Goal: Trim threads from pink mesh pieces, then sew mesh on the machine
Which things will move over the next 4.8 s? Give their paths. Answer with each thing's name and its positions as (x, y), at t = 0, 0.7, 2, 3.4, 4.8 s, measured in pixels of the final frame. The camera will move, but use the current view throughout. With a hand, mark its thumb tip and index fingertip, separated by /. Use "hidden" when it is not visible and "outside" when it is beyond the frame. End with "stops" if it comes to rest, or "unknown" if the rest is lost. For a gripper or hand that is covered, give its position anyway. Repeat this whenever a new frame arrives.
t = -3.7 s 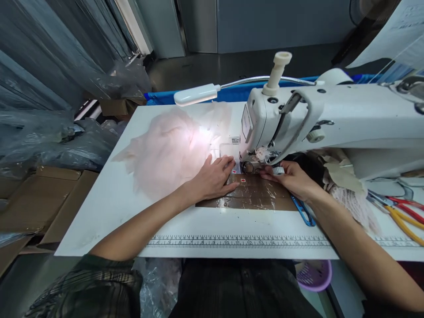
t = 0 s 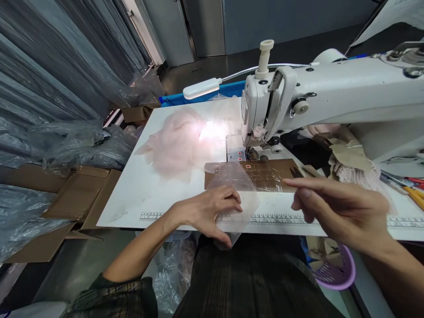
sheer pink mesh piece: (232, 199) (233, 181) (226, 180) (240, 181) (240, 179)
left hand: (234, 238)/(241, 213) (217, 159)/(220, 165) (217, 169)/(216, 166) (243, 181)/(249, 169) (242, 178)/(245, 179)
right hand: (296, 195)/(282, 181) (254, 174)/(248, 163) (231, 180)/(226, 176) (249, 179)/(244, 177) (253, 174)/(241, 167)

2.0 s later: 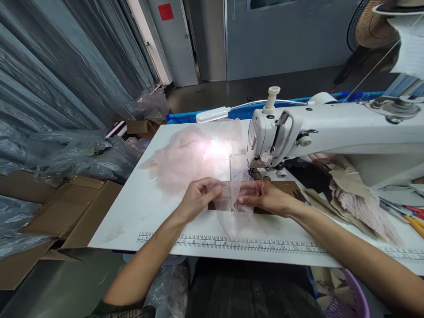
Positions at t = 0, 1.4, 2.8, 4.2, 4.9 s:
sheer pink mesh piece: (233, 201) (245, 202) stops
left hand: (225, 189)/(223, 186) (249, 202)/(255, 190) (248, 199)/(251, 200) (246, 202)/(243, 202) (245, 203)/(244, 203)
right hand: (239, 202)/(233, 197) (254, 200)/(250, 198) (258, 194)/(246, 187) (263, 194)/(247, 188) (265, 201)/(249, 197)

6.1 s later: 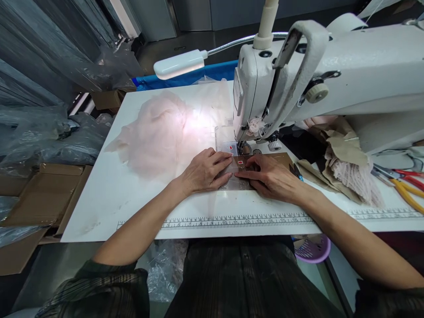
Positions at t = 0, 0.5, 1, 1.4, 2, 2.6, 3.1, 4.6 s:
sheer pink mesh piece: (229, 175) (229, 168) (229, 168) (229, 170) (230, 170) (230, 165) stops
left hand: (230, 175)/(233, 164) (234, 165)/(236, 155) (233, 166)/(236, 155) (235, 167)/(236, 156) (236, 167)/(236, 159) (235, 163)/(237, 154) (230, 170)/(236, 165) (236, 172)/(236, 173)
right hand: (249, 179)/(235, 176) (252, 173)/(239, 167) (251, 172)/(238, 166) (252, 172)/(239, 166) (251, 172)/(237, 166) (249, 168)/(238, 160) (258, 161)/(247, 156) (252, 165)/(239, 157)

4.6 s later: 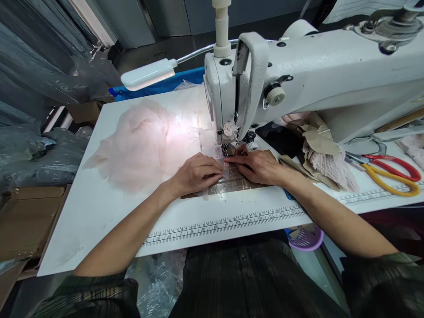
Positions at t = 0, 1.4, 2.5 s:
left hand: (222, 176)/(223, 176) (223, 183)/(224, 177) (221, 173)/(223, 159)

